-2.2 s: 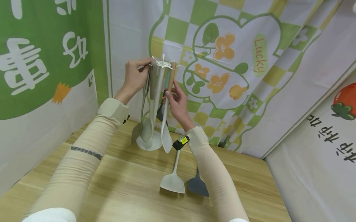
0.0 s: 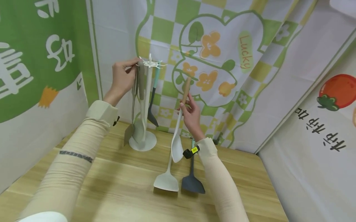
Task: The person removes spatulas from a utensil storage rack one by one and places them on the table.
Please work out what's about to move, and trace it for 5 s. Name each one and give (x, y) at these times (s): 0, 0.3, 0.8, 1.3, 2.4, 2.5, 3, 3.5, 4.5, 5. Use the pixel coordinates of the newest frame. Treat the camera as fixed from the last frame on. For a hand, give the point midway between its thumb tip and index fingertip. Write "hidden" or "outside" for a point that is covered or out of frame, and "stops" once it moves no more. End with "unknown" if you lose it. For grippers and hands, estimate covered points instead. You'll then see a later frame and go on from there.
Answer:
white spatula with wooden handle: (179, 121) (182, 125) (186, 129) (190, 133) (200, 144) (201, 145) (205, 150) (209, 153) (215, 164) (215, 167)
right hand: (180, 98) (183, 102) (186, 106) (190, 109) (198, 118) (199, 119) (202, 123) (206, 127) (211, 137) (210, 141)

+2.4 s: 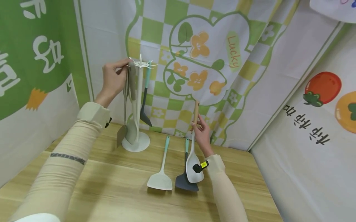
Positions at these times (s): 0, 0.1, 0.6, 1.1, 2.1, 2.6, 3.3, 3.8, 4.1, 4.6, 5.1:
white spatula with wooden handle: (193, 143) (194, 144) (198, 148) (202, 152) (208, 162) (208, 165) (208, 168) stops
right hand: (190, 118) (191, 118) (195, 122) (199, 126) (204, 136) (203, 140) (204, 142) (203, 144) (203, 146) stops

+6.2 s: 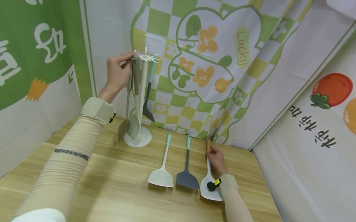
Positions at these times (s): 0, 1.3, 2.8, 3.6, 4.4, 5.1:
white spatula with wooden handle: (209, 168) (206, 170) (197, 163) stops
right hand: (202, 149) (206, 149) (199, 141) (174, 121) (155, 95) (148, 85)

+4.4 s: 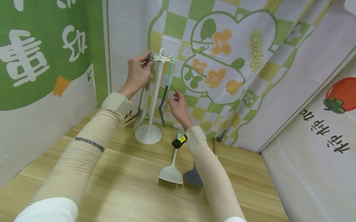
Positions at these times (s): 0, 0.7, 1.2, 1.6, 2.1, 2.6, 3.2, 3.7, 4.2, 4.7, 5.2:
dark gray spatula with teal handle: (165, 93) (165, 96) (167, 100) (169, 101) (169, 101) (171, 100) (177, 102) (181, 105) (186, 111) (191, 117) (194, 121)
right hand: (168, 95) (162, 85) (167, 80) (167, 80) (167, 78) (169, 78) (175, 80) (180, 84) (185, 91) (189, 96) (192, 101)

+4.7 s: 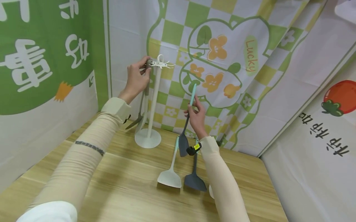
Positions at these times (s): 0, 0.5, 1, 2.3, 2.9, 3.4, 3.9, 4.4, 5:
dark gray spatula with teal handle: (187, 120) (191, 123) (195, 130) (208, 137) (219, 144) (227, 149) (232, 151) (237, 155) (242, 162)
right hand: (187, 100) (190, 105) (194, 109) (208, 115) (218, 123) (226, 127) (232, 130) (236, 132) (240, 138)

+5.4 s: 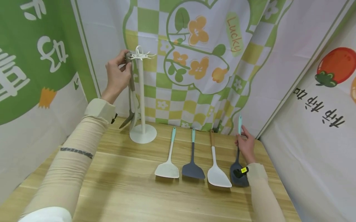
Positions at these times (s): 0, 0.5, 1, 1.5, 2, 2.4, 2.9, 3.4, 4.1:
dark gray spatula with teal handle: (238, 152) (239, 156) (239, 159) (238, 161) (238, 161) (237, 162) stops
right hand: (234, 129) (233, 133) (231, 135) (229, 139) (229, 142) (228, 144) (227, 146) (228, 147) (213, 118)

